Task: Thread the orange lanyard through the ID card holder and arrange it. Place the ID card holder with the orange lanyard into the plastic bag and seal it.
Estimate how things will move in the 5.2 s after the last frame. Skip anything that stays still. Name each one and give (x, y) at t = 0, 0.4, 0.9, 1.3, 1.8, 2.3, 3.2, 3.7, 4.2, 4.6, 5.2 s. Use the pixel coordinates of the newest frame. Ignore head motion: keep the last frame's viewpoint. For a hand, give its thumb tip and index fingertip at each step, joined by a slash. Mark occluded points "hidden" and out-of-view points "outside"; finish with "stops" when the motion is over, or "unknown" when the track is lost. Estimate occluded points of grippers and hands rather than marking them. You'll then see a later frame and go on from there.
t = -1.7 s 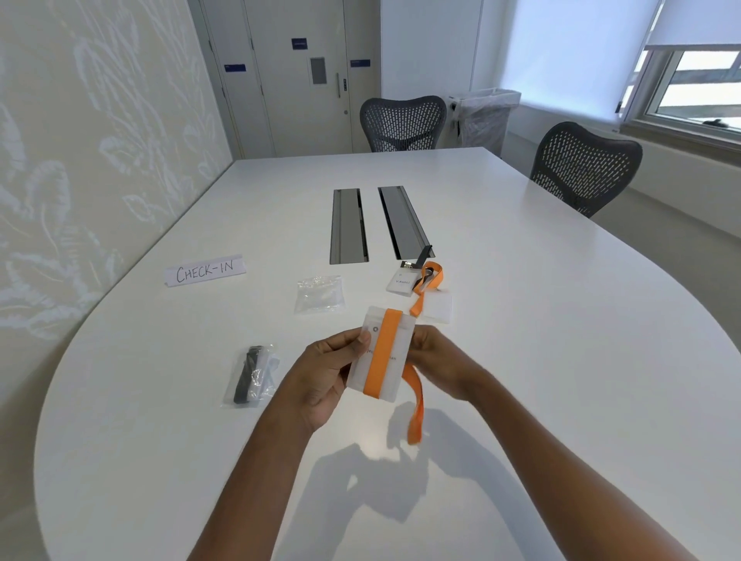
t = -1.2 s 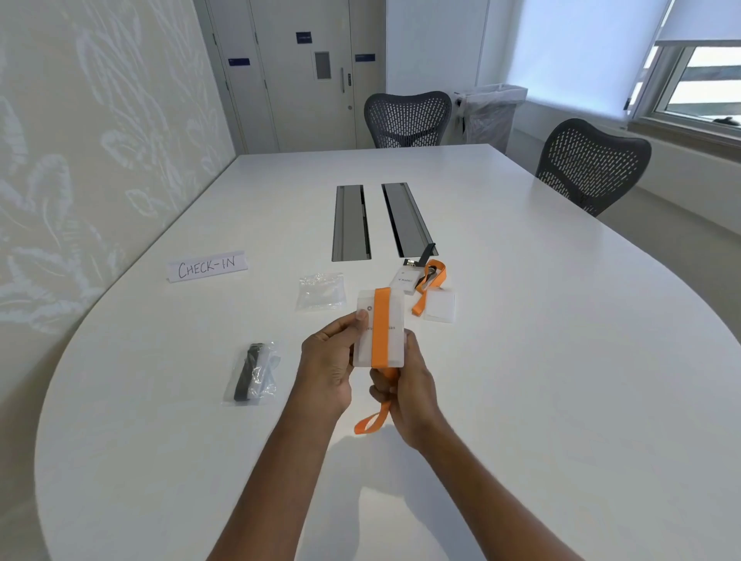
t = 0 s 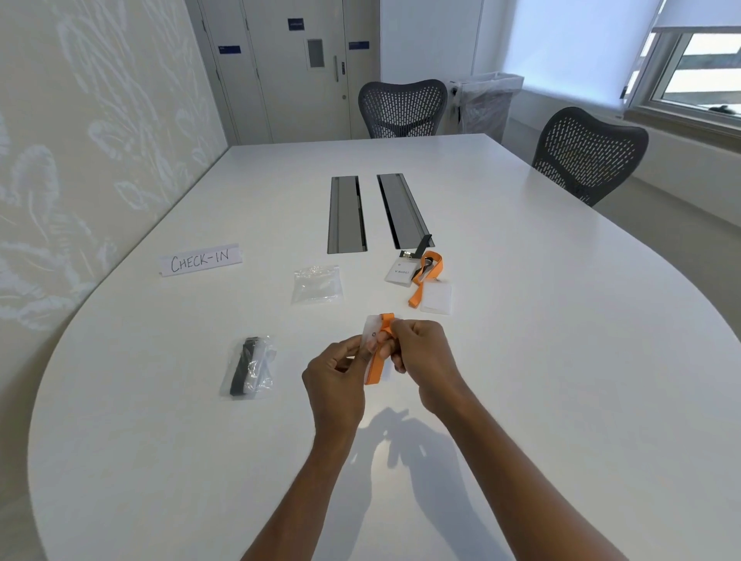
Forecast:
printed ID card holder with orange lanyard: (377, 349) (381, 346) (394, 373) (402, 382) (405, 383) (401, 389) stops
clear zip plastic bag: (316, 285) (316, 285) (316, 285) (316, 285) (316, 285) (316, 285) (316, 285) (313, 283) (330, 276) (357, 293) (370, 327)
left hand: (369, 341)/(365, 335) (372, 336)/(366, 330) (385, 364)/(375, 356) (393, 383)/(393, 369) (396, 386)/(397, 372) (358, 360)/(360, 350) (331, 351)/(326, 338) (330, 348)/(327, 338) (331, 348)/(326, 338) (325, 342)/(319, 328) (344, 332)/(346, 325)
right hand: (401, 324)/(382, 350) (386, 322)/(388, 327) (389, 336)/(393, 341) (394, 345)/(395, 352) (406, 344)/(404, 346) (403, 332)/(403, 331) (333, 280)/(343, 286) (341, 288)/(342, 283) (351, 279)/(350, 273) (380, 289)/(374, 286) (392, 316)/(389, 310)

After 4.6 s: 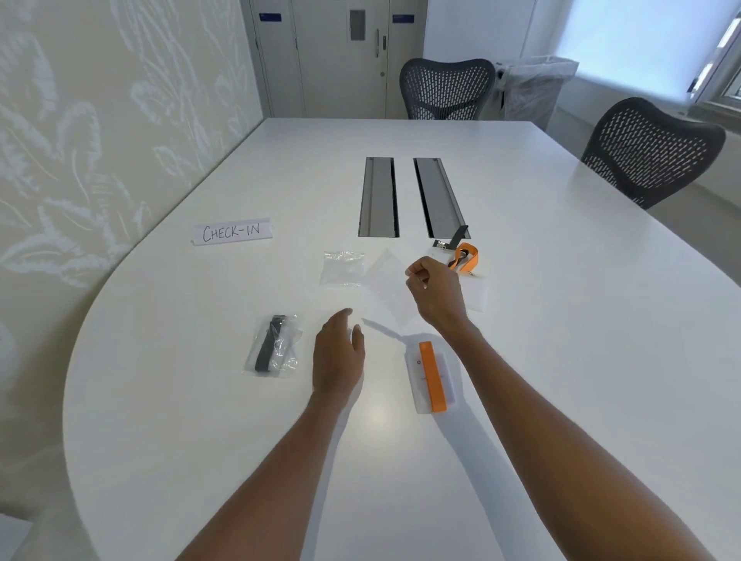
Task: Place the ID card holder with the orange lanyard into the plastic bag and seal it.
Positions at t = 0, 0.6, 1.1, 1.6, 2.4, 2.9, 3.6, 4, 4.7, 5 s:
printed ID card holder with orange lanyard: (431, 377) (431, 377) (431, 377) (431, 377) (431, 377) (431, 377) (431, 377) (431, 377) (431, 373) (426, 333)
clear zip plastic bag: (391, 281) (405, 319) (422, 328) (406, 347) (415, 355) (414, 366) (402, 368) (370, 333) (381, 363) (384, 366)
left hand: (352, 328)/(347, 313) (377, 322)/(380, 314) (396, 338)/(396, 330) (410, 351)/(407, 350) (398, 347)/(401, 347) (408, 353)/(408, 348) (376, 339)/(385, 344) (351, 321)/(361, 315) (375, 354)/(380, 357) (375, 356)/(379, 355)
right hand: (415, 279)/(409, 276) (428, 309)/(425, 303) (412, 332)/(412, 333) (396, 366)/(409, 353) (420, 355)/(415, 357) (420, 339)/(419, 337) (425, 347)/(435, 355) (435, 348)/(442, 334) (439, 341)/(441, 343) (449, 330)/(453, 333)

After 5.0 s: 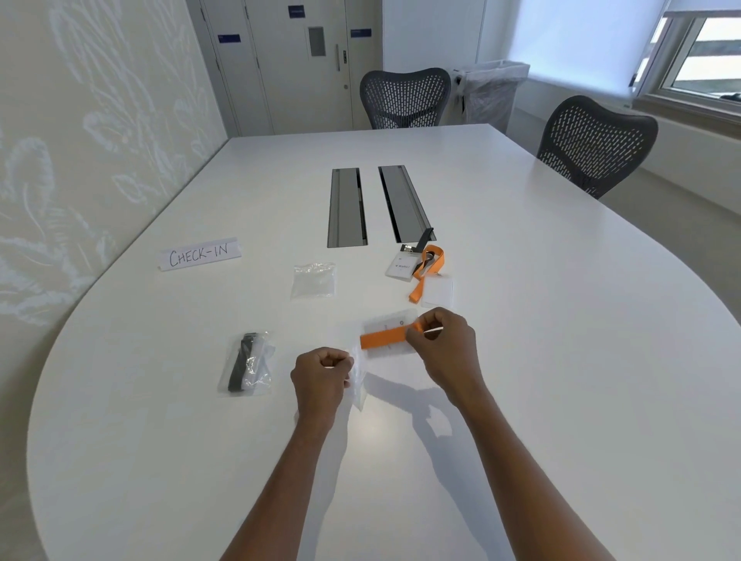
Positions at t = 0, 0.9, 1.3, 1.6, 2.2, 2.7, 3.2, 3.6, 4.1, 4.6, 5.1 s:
printed ID card holder with orange lanyard: (390, 335) (383, 349) (380, 354) (382, 358) (386, 364) (381, 380) (378, 378) (378, 375) (377, 372) (379, 362) (375, 367)
clear zip plastic bag: (355, 372) (371, 346) (375, 343) (380, 343) (387, 357) (381, 374) (378, 373) (378, 371) (377, 369) (382, 360) (375, 365)
left hand: (346, 363)/(349, 362) (359, 341)/(365, 331) (365, 347)/(370, 336) (374, 350)/(380, 339) (380, 355)/(384, 351) (380, 352)/(377, 359) (356, 344)/(362, 338) (355, 352)/(353, 345) (348, 351)/(346, 353) (350, 347)/(349, 350) (346, 342)/(346, 346)
right hand: (412, 331)/(417, 333) (393, 351)/(402, 364) (382, 356)/(384, 358) (387, 361)/(391, 365) (386, 363)/(385, 368) (377, 381)/(379, 374) (397, 351)/(388, 348) (398, 349)/(399, 346) (405, 343)/(405, 336) (412, 339)/(407, 337) (405, 341)/(403, 348)

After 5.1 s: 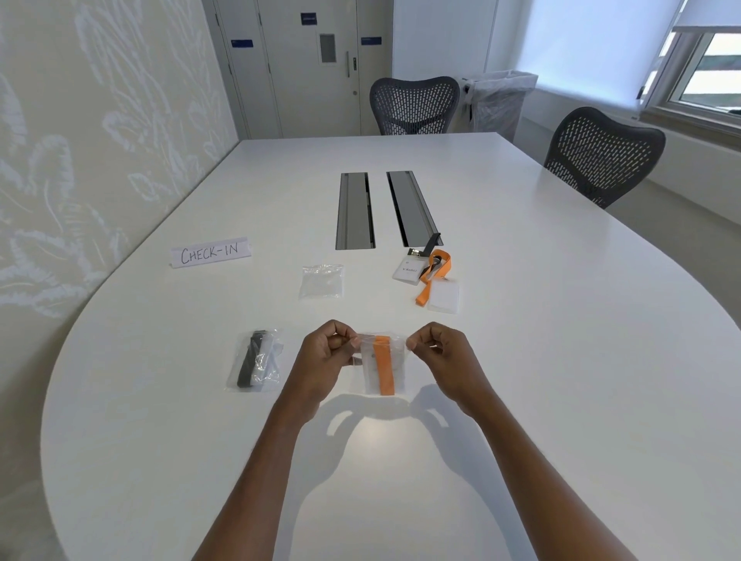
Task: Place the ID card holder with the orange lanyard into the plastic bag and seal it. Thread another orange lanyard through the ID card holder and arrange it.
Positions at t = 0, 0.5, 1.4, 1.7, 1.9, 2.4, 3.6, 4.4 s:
printed ID card holder with orange lanyard: (383, 365) (348, 366) (290, 355) (291, 356) (284, 347) (283, 345) (284, 351) (284, 351)
blank ID card holder with orange lanyard: (445, 295) (445, 295) (445, 295) (445, 295) (445, 295) (445, 295) (442, 295) (441, 323)
clear zip plastic bag: (382, 364) (347, 364) (291, 355) (292, 354) (285, 346) (286, 345) (286, 351) (286, 351)
left hand: (355, 341)/(355, 345) (315, 341)/(317, 339) (254, 375)/(257, 358) (266, 378)/(259, 362) (260, 373)/(254, 360) (283, 367)/(281, 349) (404, 347)/(396, 328) (404, 348)/(396, 331)
right hand: (412, 342)/(411, 349) (350, 376)/(356, 359) (289, 365)/(311, 334) (293, 368)/(292, 363) (280, 368)/(285, 356) (310, 365)/(313, 351) (434, 296)/(446, 268) (431, 317)/(447, 292)

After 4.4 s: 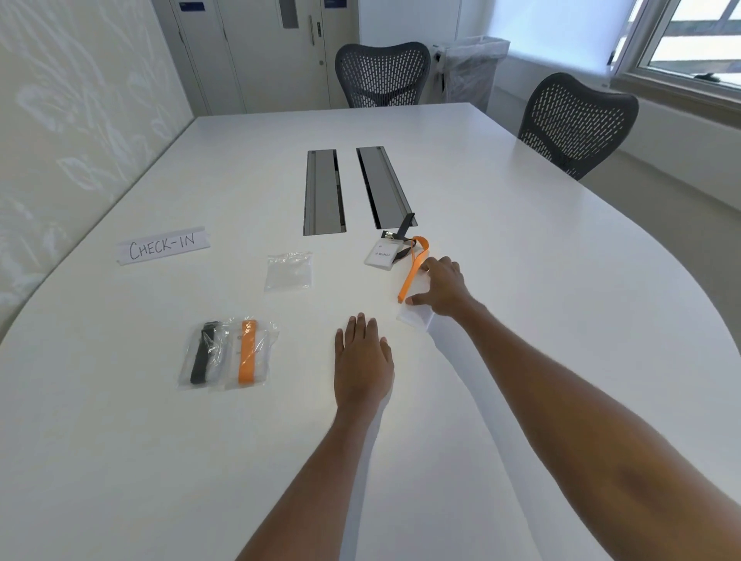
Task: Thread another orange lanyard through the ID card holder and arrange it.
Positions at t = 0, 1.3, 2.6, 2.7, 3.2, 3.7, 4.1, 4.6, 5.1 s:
blank ID card holder with orange lanyard: (418, 310) (369, 362) (354, 320) (354, 323) (359, 324) (358, 338) (362, 353) (354, 350) (354, 315)
left hand: (379, 339)/(370, 322) (358, 370)/(363, 360) (344, 329)/(339, 323) (344, 331)/(339, 325) (350, 331)/(345, 324) (336, 345)/(333, 331) (343, 355)/(344, 344) (330, 352)/(355, 344) (335, 323)/(340, 316)
right hand: (406, 305)/(423, 276) (389, 349)/(380, 348) (364, 367)/(345, 386) (365, 367)/(347, 388) (375, 379)/(376, 369) (386, 310)/(386, 312) (390, 288)/(390, 291) (385, 324)/(378, 334) (360, 331)/(346, 341)

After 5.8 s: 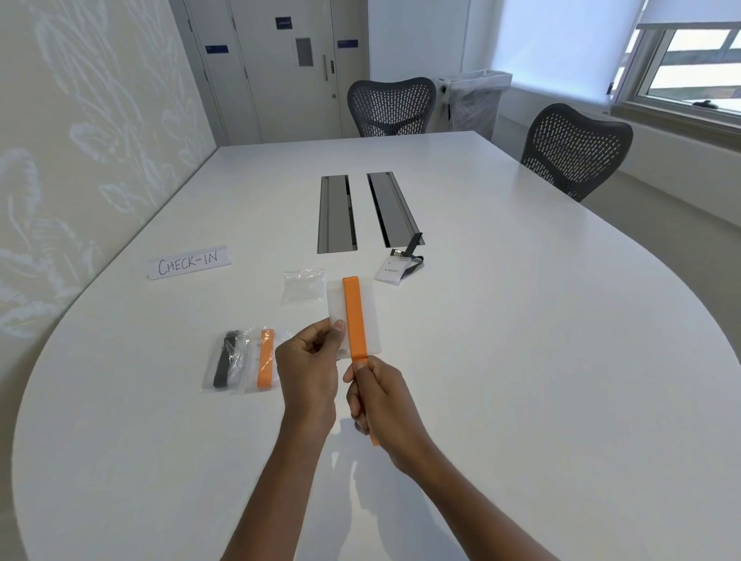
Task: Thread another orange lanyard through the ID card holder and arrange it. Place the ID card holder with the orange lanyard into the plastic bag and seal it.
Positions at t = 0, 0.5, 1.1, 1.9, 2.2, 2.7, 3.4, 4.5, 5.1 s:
blank ID card holder with orange lanyard: (353, 318) (377, 336) (380, 349) (398, 375) (401, 384) (405, 381) (403, 395) stops
left hand: (339, 322)/(339, 317) (357, 350)/(358, 341) (368, 357)/(368, 350) (402, 388)/(386, 349) (409, 398)/(390, 357) (405, 387)/(390, 353) (333, 348)/(323, 333) stops
right hand: (364, 368)/(349, 384) (392, 341)/(375, 352) (392, 317)/(391, 337) (391, 347)/(399, 348) (401, 357)/(403, 360) (420, 359)/(410, 356) (371, 326)/(371, 327) (324, 273)/(321, 270) (324, 271)/(323, 269)

